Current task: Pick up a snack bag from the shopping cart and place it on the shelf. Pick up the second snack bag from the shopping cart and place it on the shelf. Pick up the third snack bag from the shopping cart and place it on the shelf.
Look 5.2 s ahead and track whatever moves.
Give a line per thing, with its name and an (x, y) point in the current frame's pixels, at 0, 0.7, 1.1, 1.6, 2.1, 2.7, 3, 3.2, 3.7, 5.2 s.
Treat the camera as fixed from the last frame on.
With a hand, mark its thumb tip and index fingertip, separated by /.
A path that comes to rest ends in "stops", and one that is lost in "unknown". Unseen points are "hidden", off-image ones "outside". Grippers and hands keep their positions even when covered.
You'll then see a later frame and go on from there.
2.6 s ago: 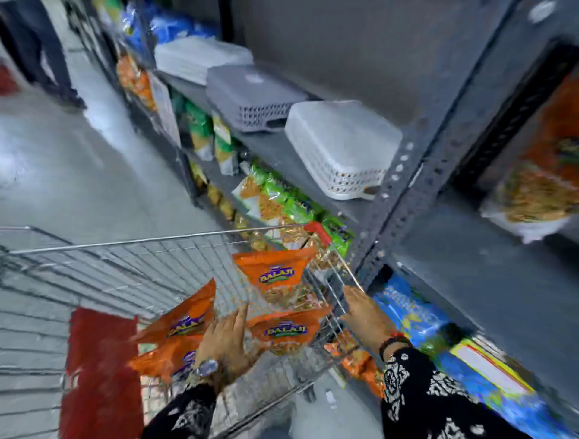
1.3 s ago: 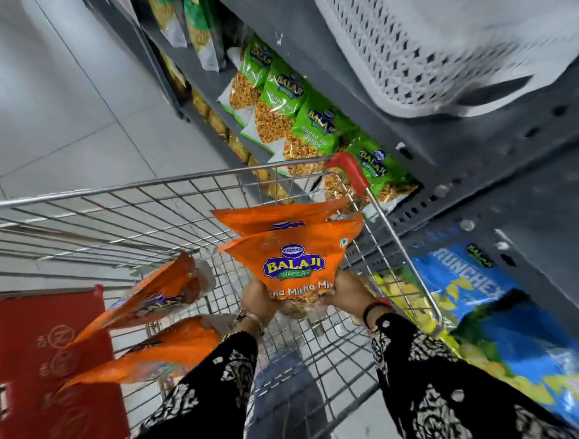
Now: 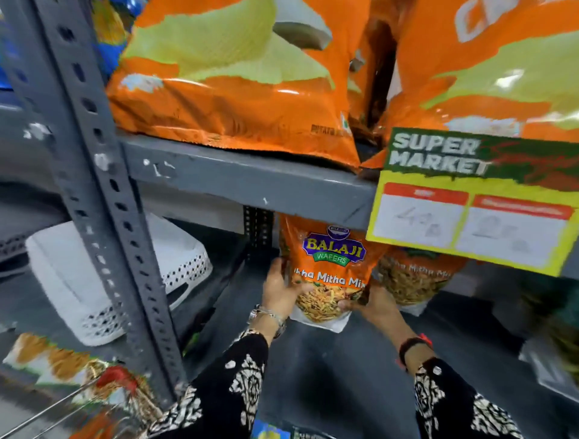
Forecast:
orange Balaji snack bag: (329, 265) (314, 265) stops
orange Balaji snack bag: outside outside outside outside outside (258, 387) (422, 325) (446, 308) (449, 299) hidden
left hand: (311, 289)/(294, 264) (238, 397)/(227, 372) outside outside outside outside/(224, 401) (396, 360)/(371, 324) (416, 330)/(397, 305) (416, 332)/(392, 296) outside
right hand: (337, 306)/(347, 278) (300, 372)/(304, 353) outside outside outside outside/(287, 423) (424, 383)/(428, 347) (443, 351)/(452, 323) (445, 346)/(472, 324) outside

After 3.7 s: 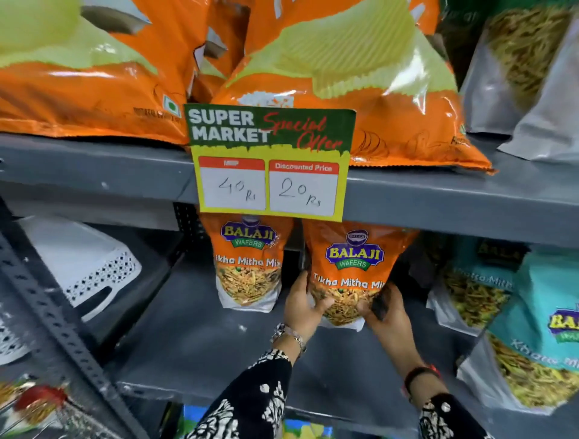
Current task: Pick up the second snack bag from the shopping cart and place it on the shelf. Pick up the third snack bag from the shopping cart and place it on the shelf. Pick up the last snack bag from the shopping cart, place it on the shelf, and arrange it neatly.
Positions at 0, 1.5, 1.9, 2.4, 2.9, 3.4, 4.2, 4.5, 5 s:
orange Balaji snack bag: (351, 267) hidden hidden (397, 215) stops
orange Balaji snack bag: hidden outside outside outside (284, 306) (293, 297) hidden hidden hidden
left hand: (331, 301)/(311, 272) outside outside outside (272, 346)/(254, 314) (279, 348)/(248, 302) outside outside outside
right hand: (357, 310)/(381, 287) outside outside outside (297, 348)/(307, 307) (305, 342)/(335, 305) outside outside outside

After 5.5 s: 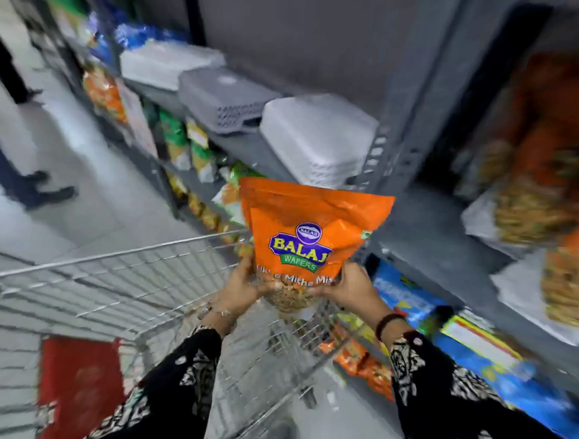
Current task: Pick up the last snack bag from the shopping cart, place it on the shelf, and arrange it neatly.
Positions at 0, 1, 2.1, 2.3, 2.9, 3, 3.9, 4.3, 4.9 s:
orange Balaji snack bag: (536, 186) (536, 186) (536, 186) (536, 186) (553, 168) (539, 161) outside stops
orange Balaji snack bag: hidden outside outside outside outside outside outside outside (536, 189)
orange Balaji snack bag: (303, 246) outside outside stops
left hand: (280, 287)/(268, 258) outside (510, 217)/(507, 205) (520, 194)/(498, 178) (506, 179)/(495, 165) (495, 175)/(482, 159) (491, 217)/(483, 192) outside/(573, 245) (473, 236)/(460, 199)
right hand: (305, 293)/(317, 275) outside outside outside (548, 201)/(564, 208) (529, 195)/(560, 199) (489, 261)/(511, 243) outside (496, 254)/(535, 236)

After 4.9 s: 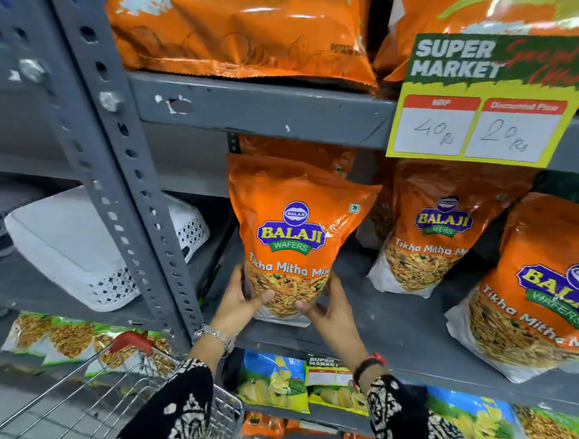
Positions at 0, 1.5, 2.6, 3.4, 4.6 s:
orange Balaji snack bag: (437, 228) (430, 234) (409, 229) (420, 228) (420, 228)
orange Balaji snack bag: (289, 240) (271, 239) stops
orange Balaji snack bag: (534, 294) (534, 294) (534, 294) (492, 285) (404, 266)
left hand: (273, 292)/(253, 258) (413, 259)/(383, 236) (384, 271)/(355, 241) (497, 323)/(461, 279) (398, 334)/(373, 286)
right hand: (294, 302)/(315, 268) (436, 253)/(459, 251) (402, 292)/(428, 268) (516, 348)/(544, 317) (418, 336)/(440, 299)

